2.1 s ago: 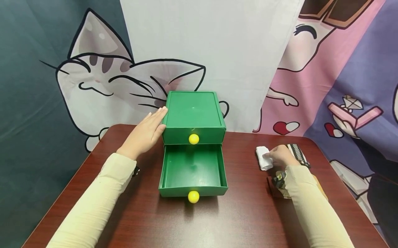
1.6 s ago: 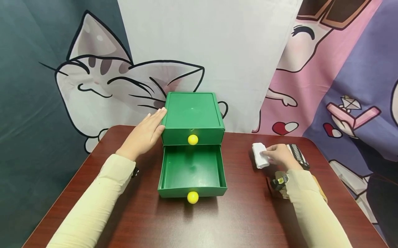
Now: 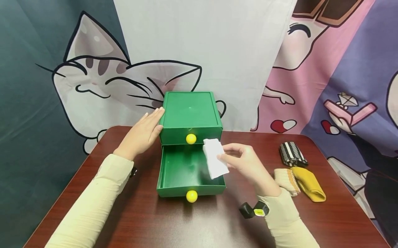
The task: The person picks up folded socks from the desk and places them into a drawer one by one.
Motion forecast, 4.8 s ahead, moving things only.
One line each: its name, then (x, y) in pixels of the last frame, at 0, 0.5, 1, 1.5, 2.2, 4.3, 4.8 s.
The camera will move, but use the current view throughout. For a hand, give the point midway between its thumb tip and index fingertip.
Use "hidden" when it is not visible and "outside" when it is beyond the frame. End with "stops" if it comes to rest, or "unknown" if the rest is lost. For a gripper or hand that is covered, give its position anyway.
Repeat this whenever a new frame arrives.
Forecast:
folded white sock: (215, 158) (192, 160) (179, 168) (172, 173) stops
right hand: (218, 155) (195, 157) (181, 162) (177, 172) (181, 163) unknown

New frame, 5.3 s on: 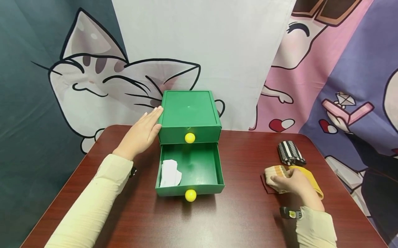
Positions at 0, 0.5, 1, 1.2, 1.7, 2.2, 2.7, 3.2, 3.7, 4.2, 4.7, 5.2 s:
cream sock with orange stripe and maroon cuff: (275, 178) (272, 176) (268, 172) (267, 169) (263, 161) (252, 154) (225, 151) (202, 157) (192, 160) (189, 161) (191, 168) (196, 170)
right hand: (281, 178) (276, 173) (272, 170) (272, 166) (267, 157) (253, 151) (229, 147) (205, 152) (194, 154) (192, 159) (198, 165) (203, 157)

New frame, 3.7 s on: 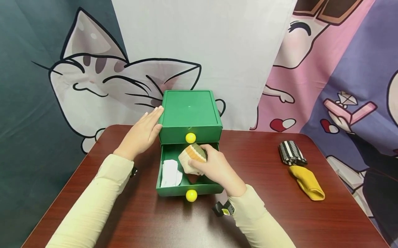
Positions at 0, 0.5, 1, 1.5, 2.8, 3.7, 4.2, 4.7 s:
cream sock with orange stripe and maroon cuff: (192, 160) (190, 162) (192, 169) (197, 170) stops
right hand: (194, 155) (193, 159) (199, 166) (204, 157) (289, 156) (309, 167) (275, 159) (226, 185)

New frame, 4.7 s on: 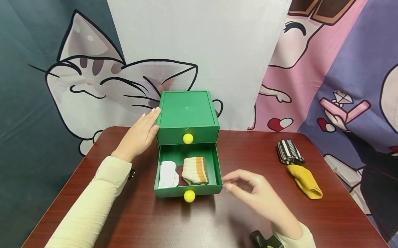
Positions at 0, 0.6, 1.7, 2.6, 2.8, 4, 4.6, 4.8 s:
green drawer with yellow knob: (188, 172) (188, 172) (188, 159) (188, 151) stops
green drawer with yellow knob: hidden hidden hidden (187, 163) (187, 163) (188, 170) (188, 181) (188, 182)
right hand: (223, 185) (192, 207) (187, 178) (187, 159) (188, 161) (188, 186) (190, 212) (190, 214)

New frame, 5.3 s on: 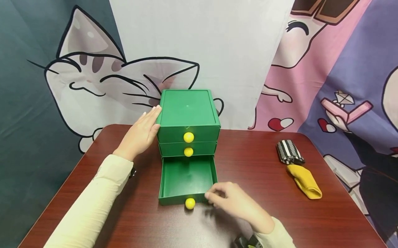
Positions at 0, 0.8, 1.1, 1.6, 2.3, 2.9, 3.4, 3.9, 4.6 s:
folded mustard yellow sock: (305, 181) (305, 181) (305, 181) (303, 180) (300, 182) (292, 179) (281, 172) (267, 168) (240, 167)
right hand: (205, 199) (287, 159) (304, 163) (311, 172) (304, 175) (297, 172) (285, 165) (270, 161) (246, 160)

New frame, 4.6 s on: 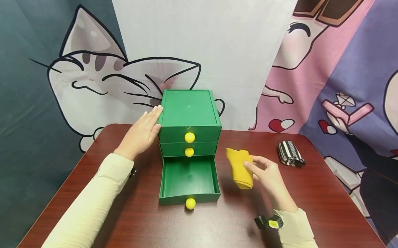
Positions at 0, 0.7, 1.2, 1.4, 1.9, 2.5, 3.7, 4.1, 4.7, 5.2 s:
folded mustard yellow sock: (241, 168) (200, 171) (181, 173) (178, 175) (173, 181) stops
right hand: (246, 161) (203, 163) (186, 168) (183, 170) (180, 175) (191, 168) (275, 143) (287, 145) (292, 153) (292, 159)

